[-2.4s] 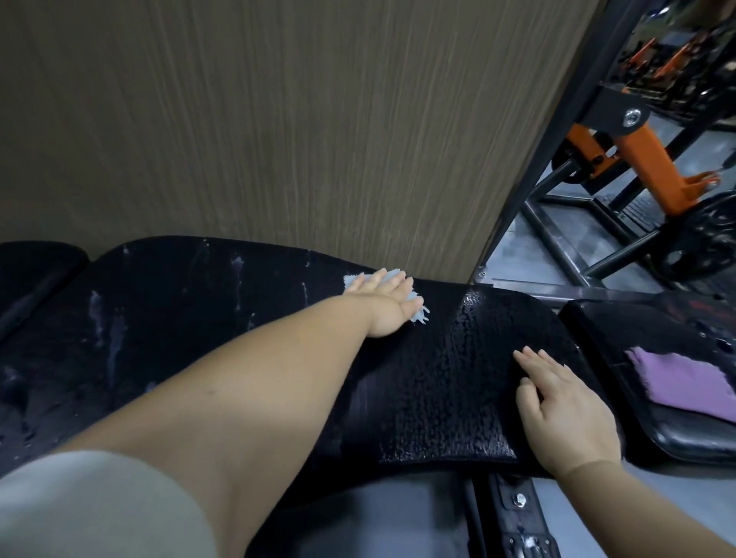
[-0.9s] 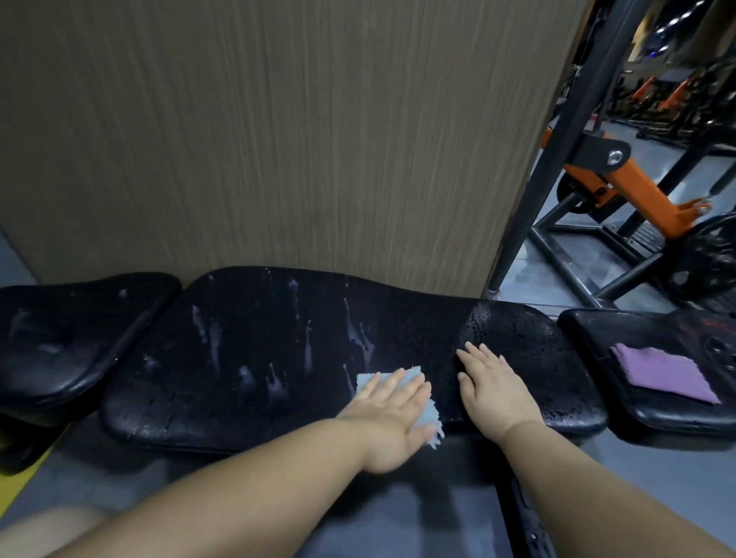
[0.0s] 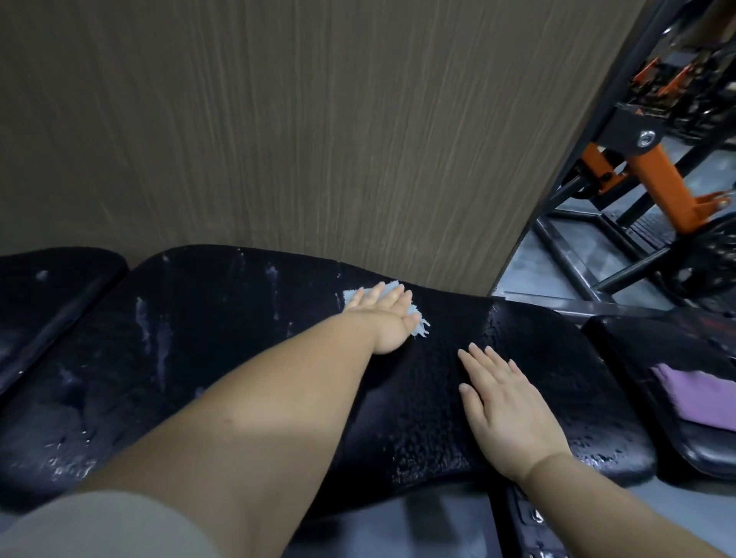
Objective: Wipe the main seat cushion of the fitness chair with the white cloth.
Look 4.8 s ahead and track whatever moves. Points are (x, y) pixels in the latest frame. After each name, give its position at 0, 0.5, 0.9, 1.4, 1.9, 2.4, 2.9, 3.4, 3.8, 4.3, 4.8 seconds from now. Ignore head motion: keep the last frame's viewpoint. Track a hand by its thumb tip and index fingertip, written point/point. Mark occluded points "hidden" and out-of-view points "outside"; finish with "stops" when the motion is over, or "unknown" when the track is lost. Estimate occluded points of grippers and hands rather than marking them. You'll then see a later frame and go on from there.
pale blue-white cloth: (386, 307) (380, 274) (381, 301) (372, 405) (362, 447) (353, 350) (352, 296) (351, 268) (351, 266) (348, 302) (346, 374)
left hand: (411, 311)/(406, 290) (407, 274)/(397, 261) (410, 310)/(398, 285) (412, 433)/(402, 378) (399, 471)/(396, 410) (382, 356)/(377, 325) (376, 299)/(371, 279) (374, 268)/(369, 255) (374, 264)/(367, 252) (377, 308)/(369, 284) (382, 391)/(373, 347)
right hand: (469, 383)/(456, 343) (465, 376)/(455, 338) (469, 375)/(456, 337) (465, 371)/(459, 338) (449, 373)/(452, 341) (416, 356)/(413, 322) (411, 350)/(408, 314) (412, 350)/(406, 312) (410, 348)/(405, 312) (408, 344)/(407, 311) (412, 346)/(412, 316)

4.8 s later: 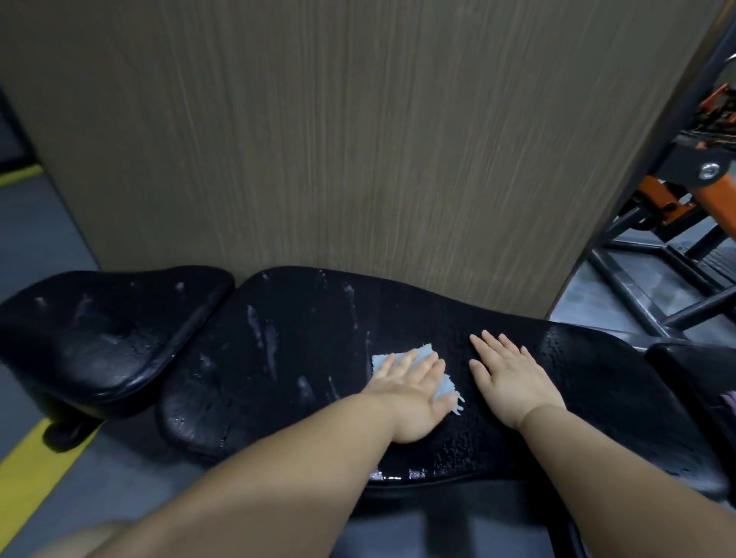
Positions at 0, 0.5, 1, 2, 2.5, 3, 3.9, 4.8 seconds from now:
pale blue-white cloth: (416, 376) (411, 422) (414, 417) (361, 435) (339, 444) (358, 389) (362, 286) (347, 360)
left hand: (450, 392)/(440, 356) (448, 447)/(439, 399) (443, 433)/(440, 394) (385, 448)/(389, 401) (326, 460)/(328, 392) (294, 446)/(317, 381) (296, 391)/(293, 350) (288, 392)/(294, 340)
right hand: (474, 357)/(473, 332) (459, 393)/(461, 365) (460, 396)/(460, 367) (390, 381)/(375, 364) (330, 454)/(335, 387) (338, 386)/(343, 345) (358, 282)/(363, 267) (330, 363)/(331, 331)

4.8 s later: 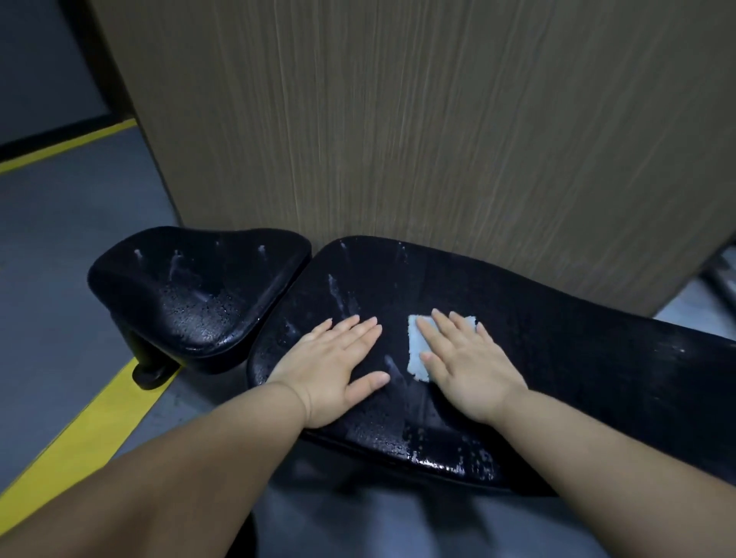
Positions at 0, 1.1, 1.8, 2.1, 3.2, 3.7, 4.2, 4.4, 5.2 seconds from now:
pale blue-white cloth: (439, 345) (434, 259) (395, 400) (407, 437) (292, 348) (335, 372) (333, 365) (281, 345) (392, 362)
left hand: (386, 374)/(384, 317) (385, 369)/(381, 316) (366, 359)/(367, 318) (414, 392)/(412, 333) (307, 346)/(295, 310) (359, 365)/(345, 322) (353, 362)/(347, 321) (293, 342)/(276, 309) (412, 365)/(410, 324)
right hand: (423, 347)/(421, 311) (432, 256)/(437, 241) (374, 401)/(379, 353) (426, 388)/(406, 343) (456, 360)/(450, 327) (455, 357)/(452, 323) (455, 356)/(450, 324) (455, 354)/(450, 322) (449, 346)/(447, 314)

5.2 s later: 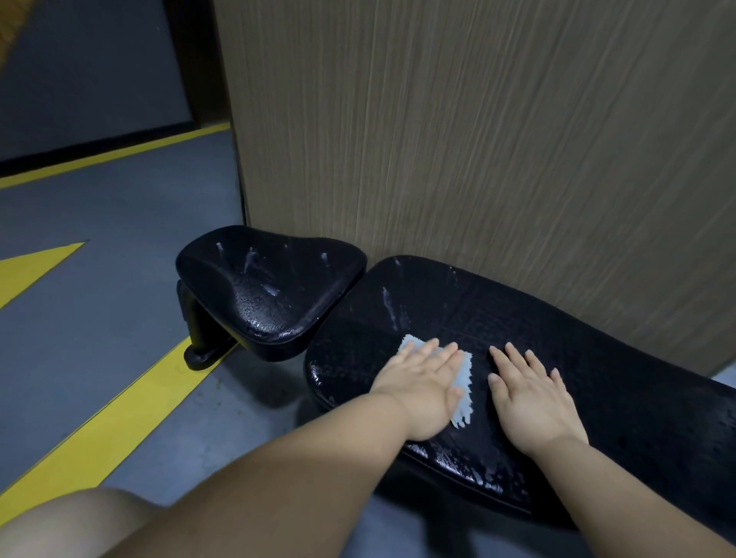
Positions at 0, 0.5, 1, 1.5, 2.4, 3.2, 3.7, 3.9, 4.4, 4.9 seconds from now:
pale blue-white cloth: (438, 376) (354, 323) (450, 353) (365, 309) (435, 309) (454, 310) (423, 281) (396, 275) (455, 292) (440, 269)
left hand: (458, 381)/(458, 343) (367, 319)/(360, 294) (468, 357)/(468, 325) (376, 306)/(372, 283) (448, 309)/(449, 287) (471, 312)/(472, 289) (434, 277)/(434, 260) (402, 269)/(399, 253) (469, 291)/(470, 272) (450, 265)/(450, 252)
right hand: (495, 370)/(495, 340) (494, 367)/(497, 336) (490, 359)/(492, 331) (492, 355)/(493, 327) (489, 348)/(491, 319) (487, 343)/(490, 312) (486, 338)/(489, 308) (486, 337)/(489, 307) (482, 331)/(486, 301) (480, 322)/(484, 294)

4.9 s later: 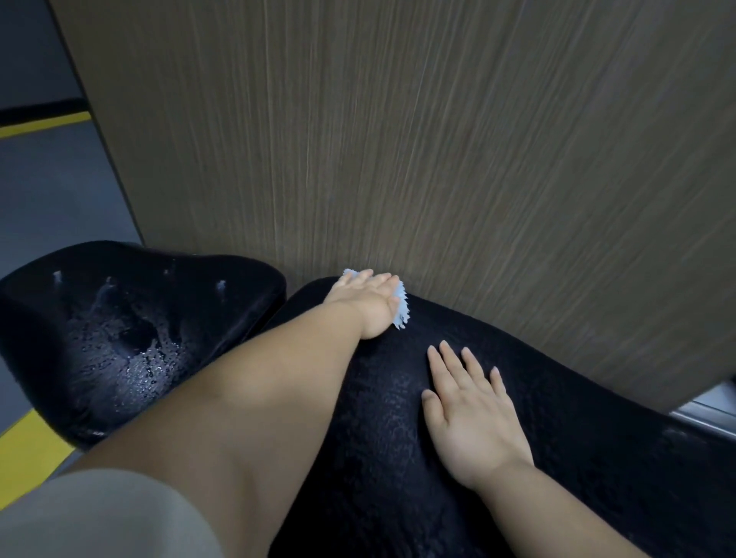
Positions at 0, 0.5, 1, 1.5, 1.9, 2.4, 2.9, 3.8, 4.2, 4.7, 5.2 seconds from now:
pale blue-white cloth: (381, 296) (326, 305) (414, 329) (405, 327) (350, 294) (324, 297) (299, 300) (270, 335) (277, 326) (245, 366) (204, 419)
left hand: (392, 292)/(392, 271) (333, 302)/(333, 276) (435, 338)/(440, 312) (354, 357)/(351, 315) (310, 352)/(305, 313) (287, 315)/(277, 292) (291, 316)/(286, 292) (243, 361)/(248, 323) (245, 360)/(268, 336) (213, 400)/(233, 365) (146, 487)/(196, 433)
right hand: (428, 381)/(434, 337) (428, 368)/(433, 329) (444, 364)/(448, 315) (393, 354)/(390, 317) (346, 301)/(341, 288) (287, 287)/(278, 296) (301, 291)/(289, 284) (259, 330)/(258, 310) (271, 323)/(263, 303) (232, 366)/(231, 332) (187, 425)/(193, 373)

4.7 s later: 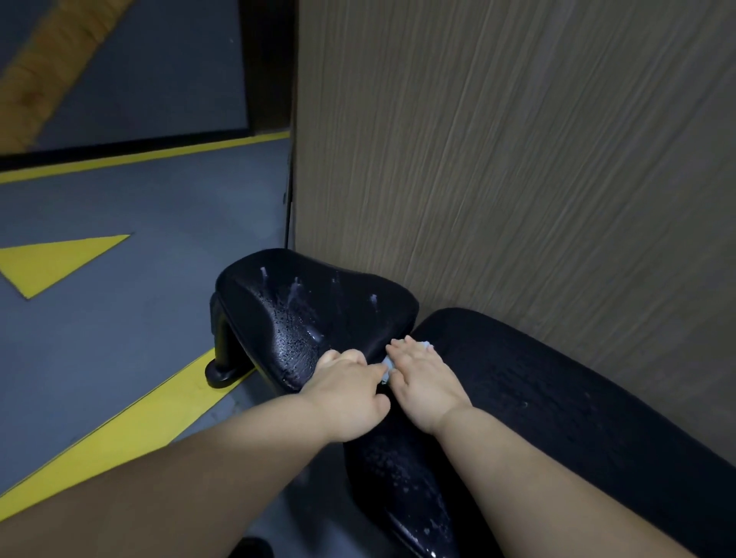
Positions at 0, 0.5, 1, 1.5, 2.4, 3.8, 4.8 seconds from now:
pale blue-white cloth: (399, 365) (376, 397) (392, 374) (370, 403) (376, 394) (366, 455) (402, 508)
left hand: (385, 384)/(392, 362) (362, 431)/(365, 408) (369, 405)/(377, 379) (352, 437)/(353, 416) (359, 409)/(360, 394) (349, 468)/(354, 477) (375, 451)/(386, 439)
right hand: (393, 362)/(387, 336) (368, 398)/(367, 361) (383, 372)/(383, 342) (362, 403)/(365, 365) (365, 398)/(362, 362) (358, 499)/(361, 424) (385, 554)/(404, 470)

